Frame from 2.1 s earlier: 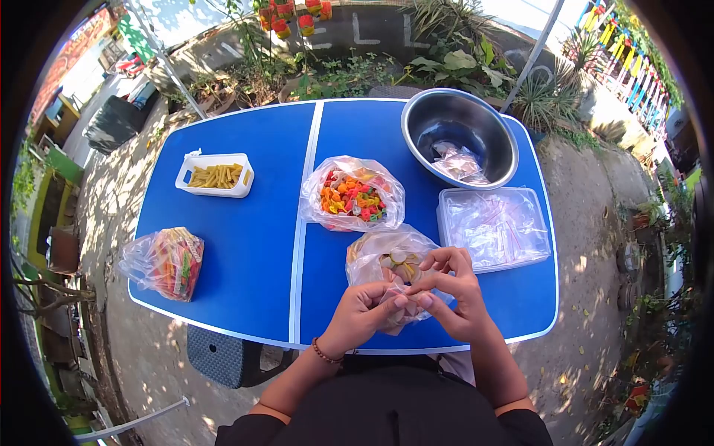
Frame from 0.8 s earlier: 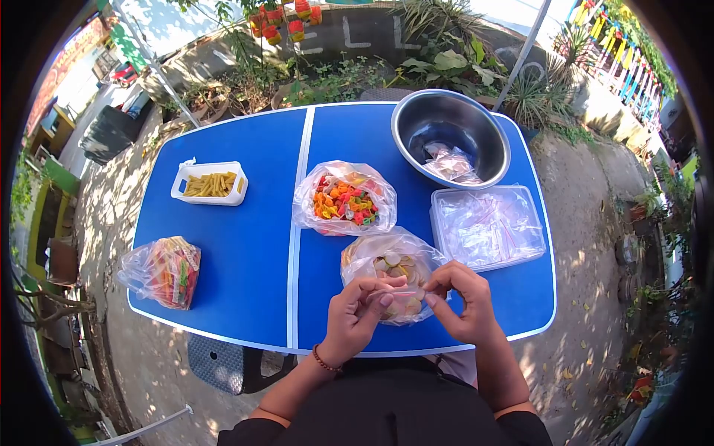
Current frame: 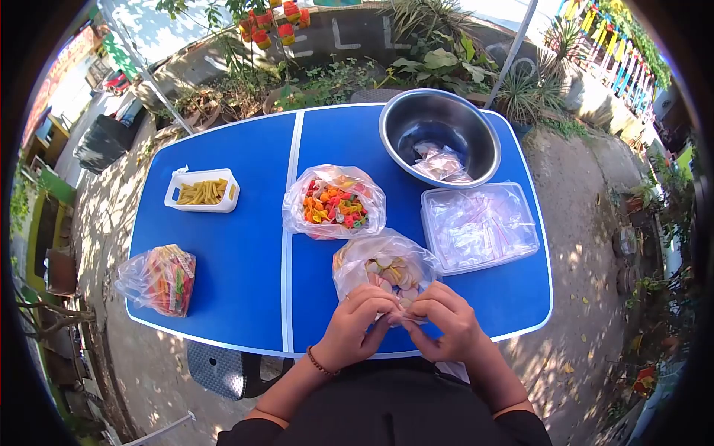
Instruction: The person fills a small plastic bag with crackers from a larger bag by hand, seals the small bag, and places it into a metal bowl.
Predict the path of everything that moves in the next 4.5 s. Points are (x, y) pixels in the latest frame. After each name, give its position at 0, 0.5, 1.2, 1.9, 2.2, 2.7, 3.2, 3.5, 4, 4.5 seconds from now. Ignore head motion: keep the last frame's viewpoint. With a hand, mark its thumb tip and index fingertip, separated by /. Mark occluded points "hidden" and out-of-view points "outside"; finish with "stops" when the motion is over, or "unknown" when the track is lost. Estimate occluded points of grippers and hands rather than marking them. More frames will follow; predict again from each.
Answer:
small clear zip bag: (398, 316) (408, 312) (443, 244) (457, 177) stops
small clear zip bag: hidden hidden hidden hidden hidden (437, 275) (420, 301) (418, 306) (404, 324) (382, 305)
left hand: (395, 316)/(394, 309) (408, 315)/(405, 310) (433, 263)/(436, 232) (426, 245)/(434, 228) (430, 265)/(439, 248) (434, 291)/(435, 275) (410, 289)/(413, 279) (414, 305)/(416, 293) (412, 340)/(420, 313) (388, 312)/(389, 298)
right hand: (408, 322)/(410, 315) (424, 312)/(423, 308) (475, 243)/(474, 233) (464, 191)/(460, 176) (467, 245)/(465, 227) (465, 269)/(477, 264) (438, 308)/(447, 300) (439, 316)/(439, 309) (418, 328)/(416, 325) (395, 280)/(396, 270)

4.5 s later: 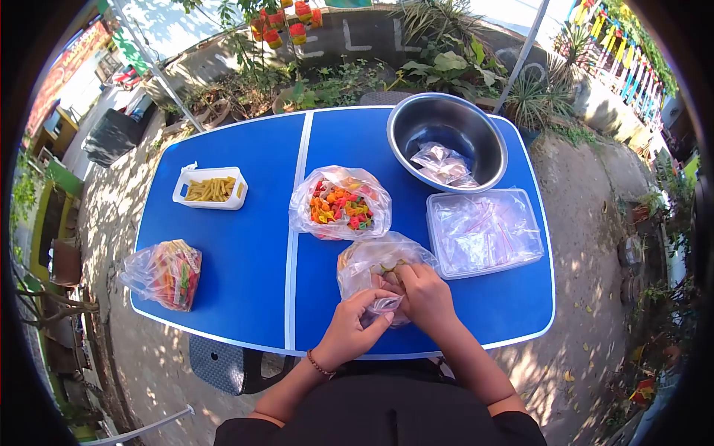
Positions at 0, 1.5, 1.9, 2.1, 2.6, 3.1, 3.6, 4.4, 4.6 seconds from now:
round tan cracker: hidden hidden hidden hidden (403, 284) (398, 304) hidden hidden hidden
left hand: (390, 314)/(391, 300) (403, 324)/(404, 311) (391, 306)/(391, 296) (386, 303)/(386, 292) (383, 301)/(383, 292) (401, 323)/(400, 312) (389, 303)/(390, 294) stops
right hand: (398, 282)/(399, 272) (404, 317)/(405, 311) (409, 287)/(405, 273) (401, 288)/(398, 276) (408, 281)/(406, 277) (406, 304)/(405, 297) (409, 295)/(404, 287) (415, 280)/(413, 272) (415, 286)/(410, 280)

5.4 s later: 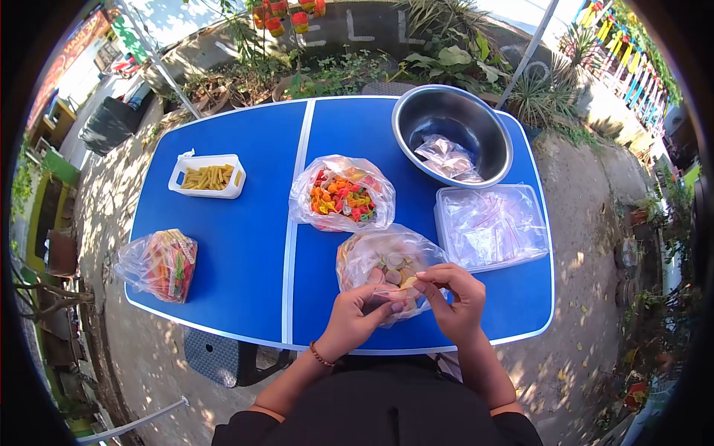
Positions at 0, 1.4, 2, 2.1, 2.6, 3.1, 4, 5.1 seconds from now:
small clear zip bag: (389, 298) (391, 305) (397, 299) (396, 298) (377, 289) (385, 291) (397, 297) (370, 284)
left hand: (399, 307)/(402, 294) (403, 306)/(410, 292) (390, 291)/(402, 269) (390, 290)/(405, 271) (364, 271)/(379, 265) (389, 289)/(391, 284) (392, 292)/(398, 283) (356, 268)/(366, 253)
right hand: (419, 284)/(420, 275) (410, 306)/(408, 297) (414, 290)/(413, 284) (413, 291)/(410, 286) (413, 298)/(412, 293) (423, 278)/(424, 268) (414, 290)/(409, 280) (403, 298)/(404, 283)

